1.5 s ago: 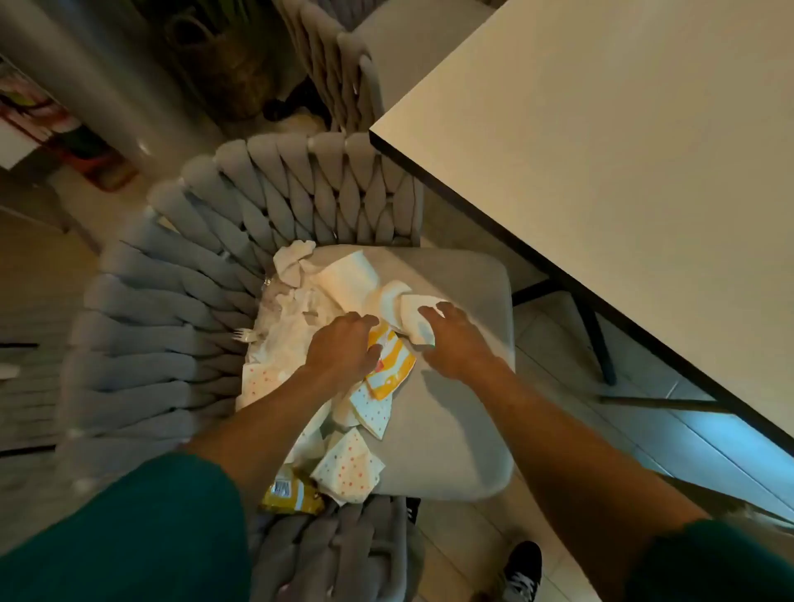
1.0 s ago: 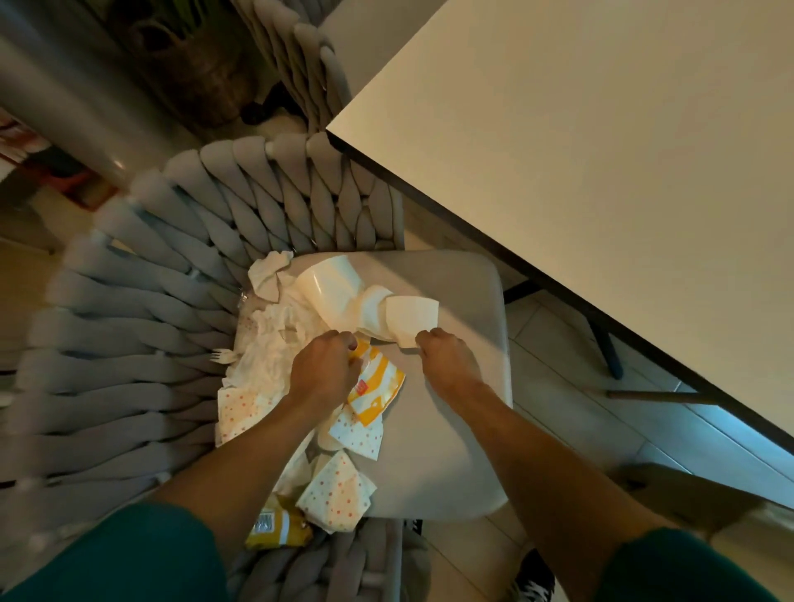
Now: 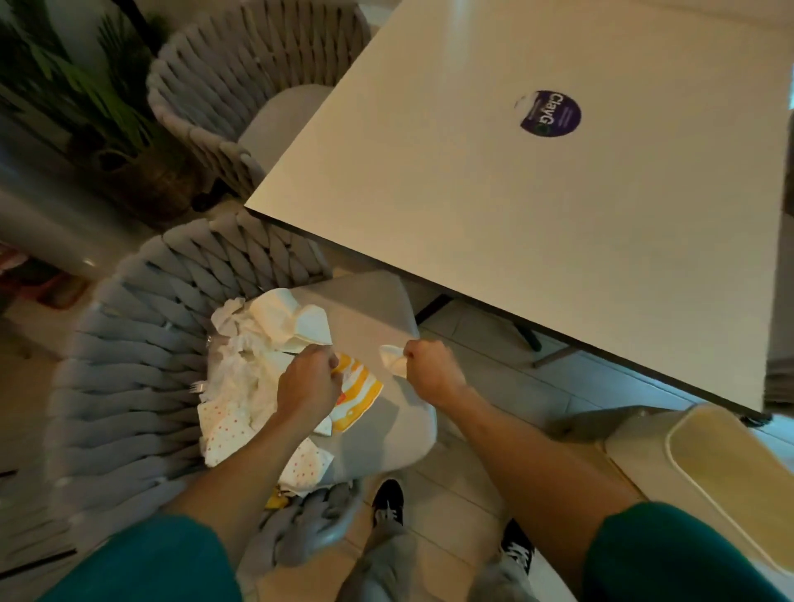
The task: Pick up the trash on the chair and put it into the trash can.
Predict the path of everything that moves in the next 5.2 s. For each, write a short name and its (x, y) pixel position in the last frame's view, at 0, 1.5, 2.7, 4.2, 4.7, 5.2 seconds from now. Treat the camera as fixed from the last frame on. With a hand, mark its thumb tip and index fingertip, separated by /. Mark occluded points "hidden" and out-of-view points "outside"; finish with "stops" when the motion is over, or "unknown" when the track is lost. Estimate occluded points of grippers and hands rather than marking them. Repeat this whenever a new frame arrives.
yellow and white striped wrapper: (354, 392) (780, 481) hidden hidden hidden (769, 491)
flattened polka-dot paper cup: (305, 467) (305, 467) (305, 467) (334, 449) (493, 473) (745, 489)
flattened polka-dot paper cup: (312, 413) (312, 413) (312, 413) (385, 421) (562, 471) outside
left hand: (340, 370)/(336, 365) (784, 502)/(770, 480) (291, 480)/(283, 459) (320, 446)/(321, 444) (478, 470)/(474, 458) (731, 484)/(717, 467)
right hand: (418, 363)/(409, 359) outside (337, 464)/(345, 416) (366, 435)/(394, 395) (541, 479)/(575, 444) outside

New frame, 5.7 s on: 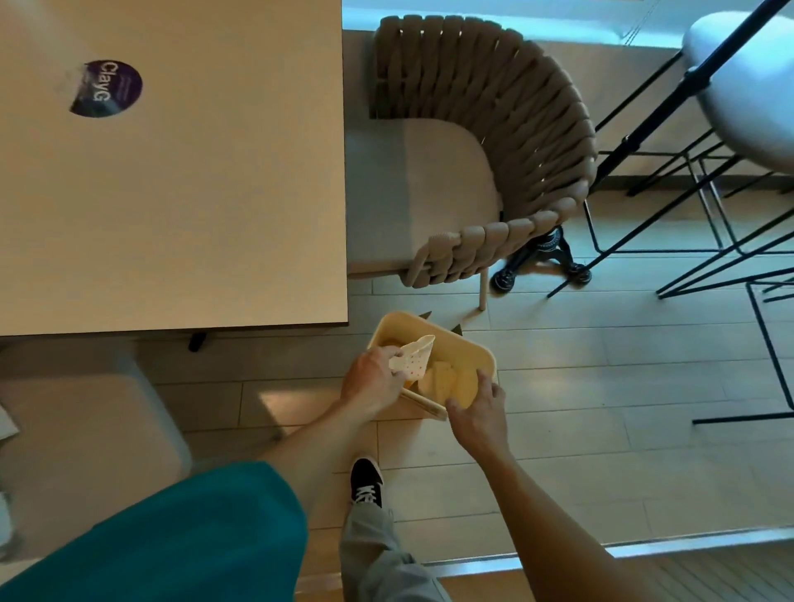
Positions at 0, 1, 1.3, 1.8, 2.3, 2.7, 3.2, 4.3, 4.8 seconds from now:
folded white paper cup: outside outside outside outside outside (23, 521) (206, 431) hidden hidden
flattened white paper cup: (10, 593) (10, 593) (10, 593) (10, 593) (9, 590) (119, 515) (364, 405) (430, 380) hidden
left hand: (404, 369)/(402, 347) (83, 525)/(85, 513) outside outside outside outside/(5, 542) (187, 452)/(186, 452) (387, 362)/(379, 336) (160, 432)/(155, 408)
right hand: (449, 397)/(482, 370) (132, 500)/(156, 452) outside/(28, 529) outside/(12, 556) (33, 569)/(47, 556) (142, 500)/(146, 479) (380, 405)/(384, 392) (432, 400)/(435, 393) (225, 432)/(236, 420)

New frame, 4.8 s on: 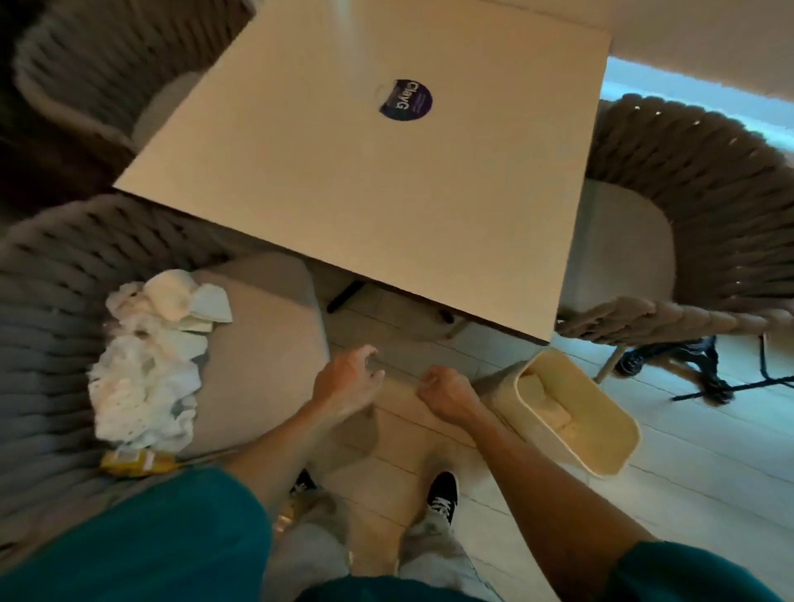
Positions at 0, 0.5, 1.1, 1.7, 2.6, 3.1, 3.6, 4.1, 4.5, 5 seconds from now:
flattened white paper cup: (210, 303) (210, 303) (209, 302) (223, 323) (460, 412) (612, 421) hidden hidden hidden hidden
crushed white paper cup: (185, 344) (185, 344) (187, 335) (199, 354) (387, 396) (505, 400) (616, 414) hidden hidden hidden
left hand: (385, 367)/(379, 347) (182, 376)/(178, 361) (176, 354)/(182, 324) (173, 365)/(183, 351) (375, 391)/(386, 377) (509, 393)/(509, 383) (636, 405)/(635, 389) (531, 395)/(530, 378) (339, 385)/(338, 368) (176, 354)/(178, 338)
right hand: (418, 389)/(421, 383) (236, 363)/(244, 354) (178, 321)/(187, 295) (216, 312)/(208, 309) (474, 412)/(478, 393) (627, 434)/(642, 419) (640, 452)/(644, 444) (554, 422)/(559, 403) (369, 385)/(378, 356) (220, 348)/(227, 322)

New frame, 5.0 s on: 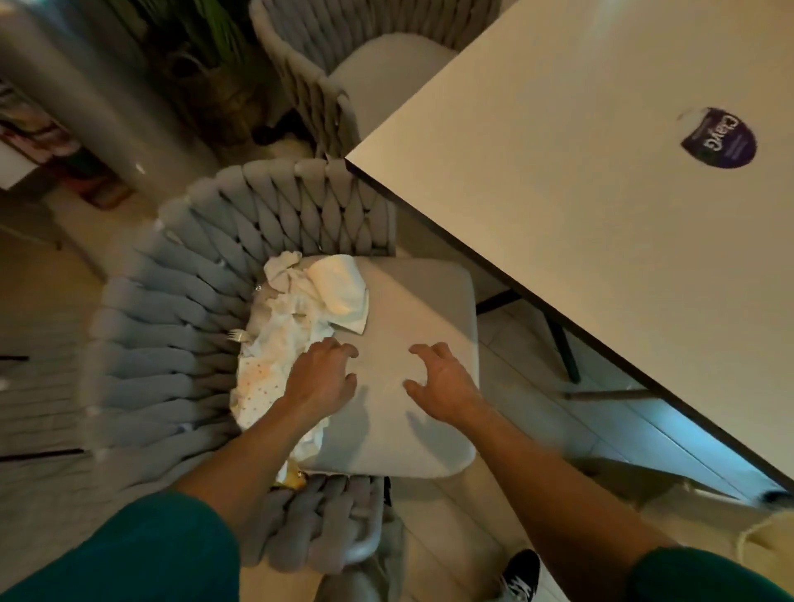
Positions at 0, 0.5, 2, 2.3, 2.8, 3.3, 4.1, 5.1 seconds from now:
large white paper cup: (337, 283) (337, 275) (555, 435) (698, 535) outside outside hidden hidden
flat white paper piece: (355, 315) (355, 315) (652, 504) outside outside hidden hidden hidden
yellow snack packet: (293, 475) (293, 475) (293, 475) (293, 475) (293, 475) (293, 475) (293, 475) (266, 463)
flattened polka-dot paper cup: (259, 392) (259, 392) (259, 392) (259, 392) (259, 392) (259, 392) (259, 392) (269, 409)
left hand: (356, 372)/(356, 350) (339, 312)/(357, 281) (566, 473)/(559, 428) (713, 561)/(701, 508) outside outside (602, 537)/(591, 495) (249, 424)/(244, 391)
right hand: (404, 381)/(411, 347) (350, 338)/(374, 313) (668, 529)/(666, 525) outside outside outside (642, 544)/(627, 525) (257, 482)/(283, 451)

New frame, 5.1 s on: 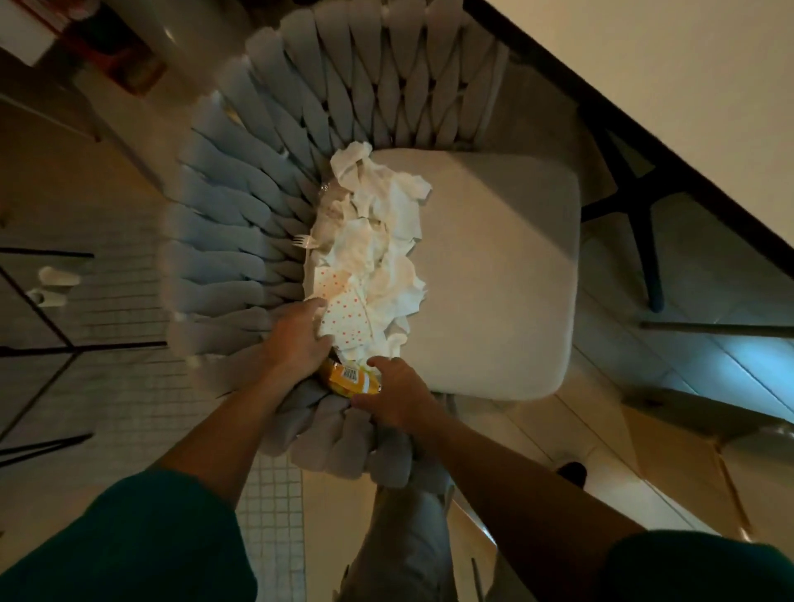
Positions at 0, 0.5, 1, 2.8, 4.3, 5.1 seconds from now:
yellow snack packet: (351, 377) (358, 376) (585, 400) outside stops
flattened polka-dot paper cup: (349, 323) (354, 328) (489, 354) outside hidden hidden
flattened polka-dot paper cup: (329, 283) (329, 283) (329, 283) hidden (339, 296) (423, 293)
flattened polka-dot paper cup: hidden hidden hidden hidden (323, 333) (332, 313)
left hand: (332, 338)/(323, 303) (343, 330)/(334, 312) (485, 355)/(480, 332) outside (318, 307)/(314, 290) (328, 314)/(324, 296)
right hand: (348, 397)/(368, 367) (376, 386)/(373, 368) (611, 440)/(616, 433) outside (335, 300)/(363, 275) (441, 312)/(444, 311)

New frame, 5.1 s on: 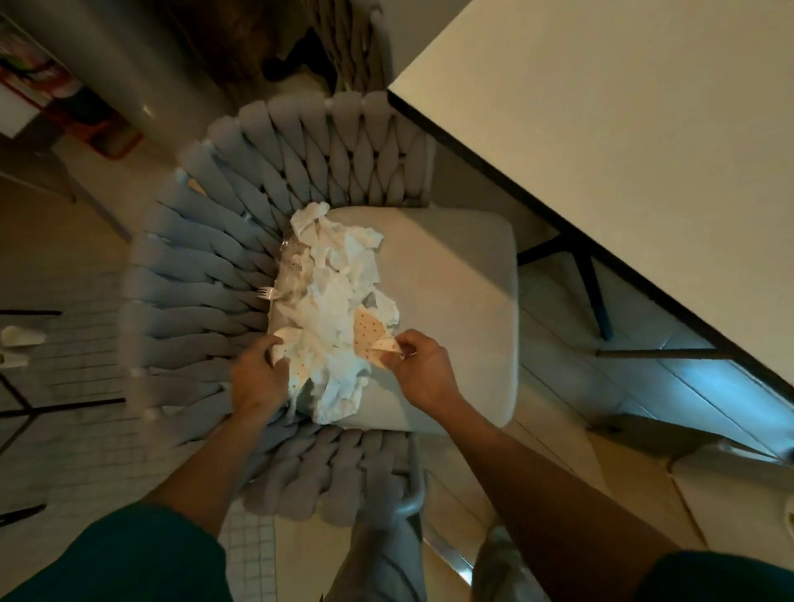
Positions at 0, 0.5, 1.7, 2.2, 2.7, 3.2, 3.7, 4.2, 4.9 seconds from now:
flattened polka-dot paper cup: (373, 336) (538, 388) outside outside outside hidden hidden hidden hidden
flattened polka-dot paper cup: (293, 360) (441, 382) outside outside outside hidden hidden hidden hidden
crumpled white tissues: (337, 387) (337, 387) (337, 387) (337, 387) (337, 387) (337, 387) (401, 379) (417, 355) (435, 367)
left hand: (284, 361)/(281, 344) (451, 400)/(444, 366) outside outside (623, 479)/(607, 441) (393, 407)/(393, 384) (383, 368)/(376, 361) (400, 334)/(392, 324) (476, 406)/(469, 355)
right hand: (384, 354)/(387, 353) (596, 430)/(587, 417) outside outside (672, 492)/(661, 476) (462, 420)/(466, 391) (443, 385)/(443, 378) (487, 360)/(490, 347) (470, 359)/(470, 356)

